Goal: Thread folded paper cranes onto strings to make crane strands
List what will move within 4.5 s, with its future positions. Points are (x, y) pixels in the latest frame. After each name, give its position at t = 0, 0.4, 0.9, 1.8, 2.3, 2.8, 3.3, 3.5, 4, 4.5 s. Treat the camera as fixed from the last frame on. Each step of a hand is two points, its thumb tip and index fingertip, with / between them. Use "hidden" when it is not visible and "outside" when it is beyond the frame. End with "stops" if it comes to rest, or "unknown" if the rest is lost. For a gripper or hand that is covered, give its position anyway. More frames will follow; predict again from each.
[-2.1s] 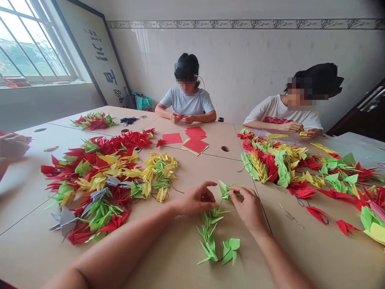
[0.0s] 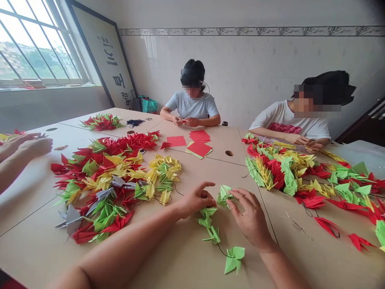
strand of green paper cranes: (208, 217) (209, 214) (208, 215) (219, 200) (220, 199) (220, 194) (218, 197) (219, 200) (221, 199) (219, 197)
left hand: (218, 202)/(216, 186) (218, 199)/(215, 186) (217, 195)/(217, 187) (221, 216)/(216, 184) (218, 204)/(214, 182) (214, 196)/(214, 182) (217, 203)/(216, 185) (218, 204)/(218, 186) (214, 209)/(217, 186) (203, 198)/(212, 186)
right hand: (230, 200)/(227, 193) (218, 213)/(214, 204) (219, 216)/(214, 211) (229, 201)/(224, 199) (233, 200)/(228, 198) (235, 197)/(231, 195) (222, 207)/(216, 193) (225, 205)/(218, 202) (228, 205)/(222, 196) (240, 194)/(241, 185)

